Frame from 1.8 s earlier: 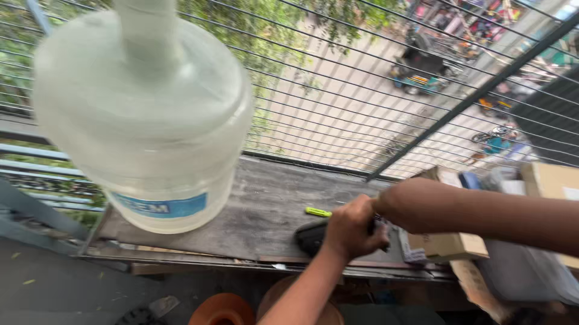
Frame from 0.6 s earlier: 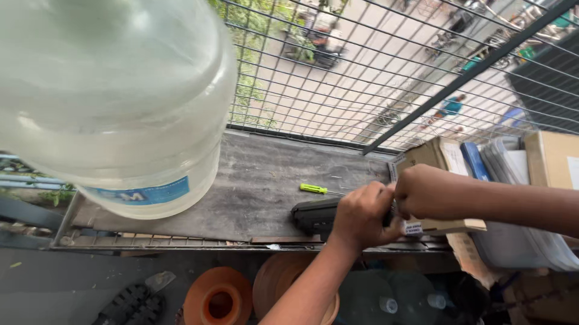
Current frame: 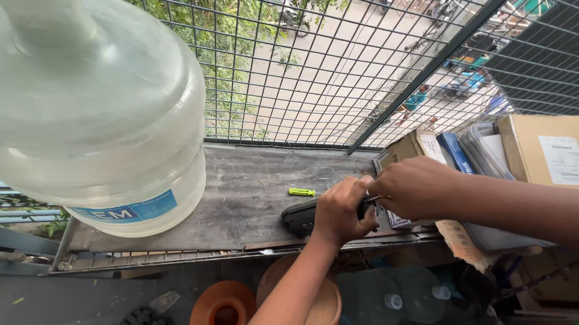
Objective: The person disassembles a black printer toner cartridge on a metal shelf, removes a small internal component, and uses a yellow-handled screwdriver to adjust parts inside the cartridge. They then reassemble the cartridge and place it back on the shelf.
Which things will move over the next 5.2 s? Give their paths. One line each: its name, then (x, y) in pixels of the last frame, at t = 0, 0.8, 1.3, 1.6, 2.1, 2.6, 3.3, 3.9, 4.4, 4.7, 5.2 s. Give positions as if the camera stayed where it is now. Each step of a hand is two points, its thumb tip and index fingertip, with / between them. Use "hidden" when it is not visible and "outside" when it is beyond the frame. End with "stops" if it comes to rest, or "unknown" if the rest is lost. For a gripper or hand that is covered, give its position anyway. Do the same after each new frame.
black toner cartridge: (320, 215) (320, 213) (319, 213) (318, 209) (333, 216) (325, 215) (320, 211) (309, 210) stops
yellow-handled screwdriver: (384, 197) (389, 195) (383, 203) (394, 208) (410, 216) hidden hidden hidden hidden hidden hidden
left hand: (376, 207)/(370, 177) (372, 208)/(368, 179) (375, 208)/(370, 180) (376, 211)/(374, 182) (395, 230)/(392, 201) (384, 221)/(384, 191) (379, 212)/(377, 184) (364, 203)/(361, 172) (360, 198)/(355, 170) (365, 194)/(356, 164) (371, 200)/(364, 171)
right hand: (387, 202)/(389, 200) (384, 205)/(384, 201) (392, 208)/(384, 199) (402, 211)/(401, 206) (401, 225)/(389, 211) (410, 226)/(397, 206) (402, 211)/(395, 201) (389, 197)/(377, 186) (373, 188)/(382, 200) (373, 188)/(378, 185) (400, 190)/(377, 180)

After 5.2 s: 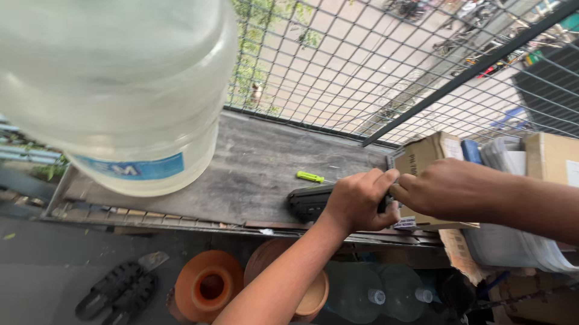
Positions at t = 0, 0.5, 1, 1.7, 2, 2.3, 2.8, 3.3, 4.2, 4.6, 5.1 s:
black toner cartridge: (329, 202) (336, 204) (345, 206) (361, 209) (363, 212) (346, 217) (326, 213) stops
yellow-handled screwdriver: hidden hidden hidden hidden (439, 235) (422, 236) (398, 238) (379, 240) (378, 246) stops
left hand: (394, 203)/(392, 173) (405, 211)/(393, 176) (410, 218)/(402, 190) (422, 232)/(418, 207) (430, 244)/(418, 206) (404, 258)/(395, 221) (372, 254)/(364, 223) (362, 255)/(354, 225) (366, 258)/(362, 226) stops
right hand: (425, 198)/(402, 183) (415, 213)/(413, 200) (410, 208)/(419, 217) (421, 223)/(420, 230) (429, 239)/(431, 227) (419, 260)/(416, 249) (375, 242)/(378, 246) (381, 251)/(379, 239) (376, 250)/(385, 250) (379, 252)/(378, 254) (378, 251)/(378, 245)

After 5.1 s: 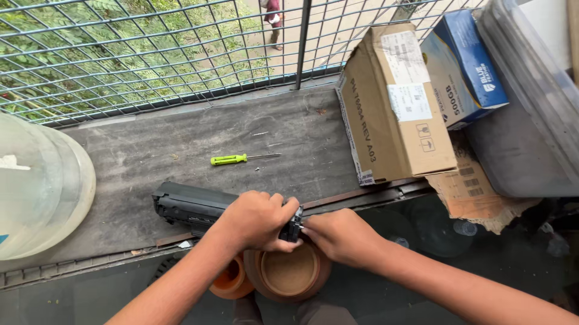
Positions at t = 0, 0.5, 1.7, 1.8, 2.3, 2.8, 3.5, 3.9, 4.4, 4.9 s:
black toner cartridge: (223, 212) (221, 212) (219, 206) (222, 206) (222, 200) (226, 203) (232, 209) (204, 204) (147, 213) (38, 241)
yellow-handled screwdriver: (308, 227) hidden hidden (308, 213) (315, 211) (321, 214) (330, 219) (357, 242) (320, 201) (266, 160)
left hand: (298, 246)/(282, 210) (296, 243)/(282, 205) (294, 236)/(281, 201) (294, 236)/(281, 200) (298, 232)/(283, 200) (299, 234)/(287, 200) (302, 236)/(286, 203) (281, 222)/(264, 185) (157, 227)/(125, 173) (7, 237)/(9, 184)
right hand: (308, 234)/(310, 225) (310, 233)/(314, 226) (311, 223)/(315, 220) (311, 225)/(314, 220) (310, 218)/(316, 209) (317, 220)/(314, 215) (313, 208)/(319, 208) (345, 232)/(348, 232) (309, 206)/(302, 196) (261, 165)/(257, 157)

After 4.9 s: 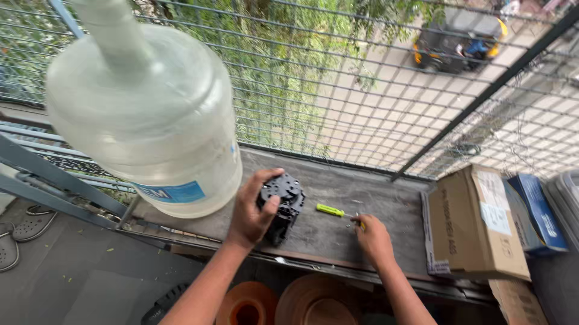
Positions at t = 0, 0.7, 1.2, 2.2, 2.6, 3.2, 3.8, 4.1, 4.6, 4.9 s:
black toner cartridge: (280, 206) (280, 220) (276, 234) (265, 242) (263, 240) (264, 241) (261, 242) (262, 241) (266, 241) (268, 241)
yellow-handled screwdriver: (361, 224) (358, 224) hidden hidden hidden hidden hidden hidden (311, 226) (313, 225)
left hand: (277, 197)/(279, 171) (280, 225)/(280, 194) (288, 240)/(285, 206) (296, 253)/(279, 214) (295, 249)/(278, 210) (292, 245)/(276, 209) (293, 248)/(276, 210) (293, 248)/(278, 210) (301, 250)/(281, 211) (300, 248)/(280, 210)
right hand: (356, 226)/(354, 219) (345, 221)/(350, 218) (292, 235)/(293, 227) (296, 247)/(296, 239) (296, 241)/(295, 234) (299, 238)/(296, 230) (296, 238)/(297, 232) (292, 239)/(297, 233) (295, 240)/(303, 231) (298, 238)/(307, 230)

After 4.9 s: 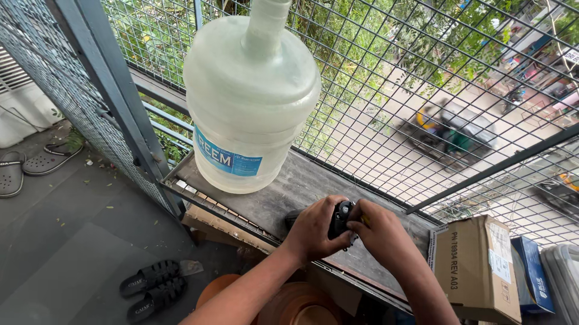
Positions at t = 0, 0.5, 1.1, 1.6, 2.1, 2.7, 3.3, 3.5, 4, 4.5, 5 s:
black toner cartridge: (326, 221) (332, 213) (330, 211) (333, 213) (340, 227) (352, 255) stops
yellow-handled screwdriver: (365, 218) (374, 207) (356, 207) (378, 224) (398, 240) (412, 322) (400, 324) (407, 319) (406, 321) (402, 323) (394, 314)
left hand: (354, 234)/(342, 198) (347, 219)/(336, 187) (348, 215)/(335, 185) (354, 222)/(342, 183) (389, 256)/(381, 218) (388, 312)/(393, 285) (383, 314)/(389, 289) (383, 315)/(390, 290) (383, 313)/(388, 289) stops
right hand: (349, 226)/(358, 222) (366, 210)/(368, 198) (361, 213)/(354, 205) (375, 219)/(359, 208) (417, 262)/(395, 241) (408, 324)/(412, 316) (395, 322)/(395, 317) outside/(407, 316) (402, 323)/(406, 316) outside/(397, 313) (393, 316)/(389, 314)

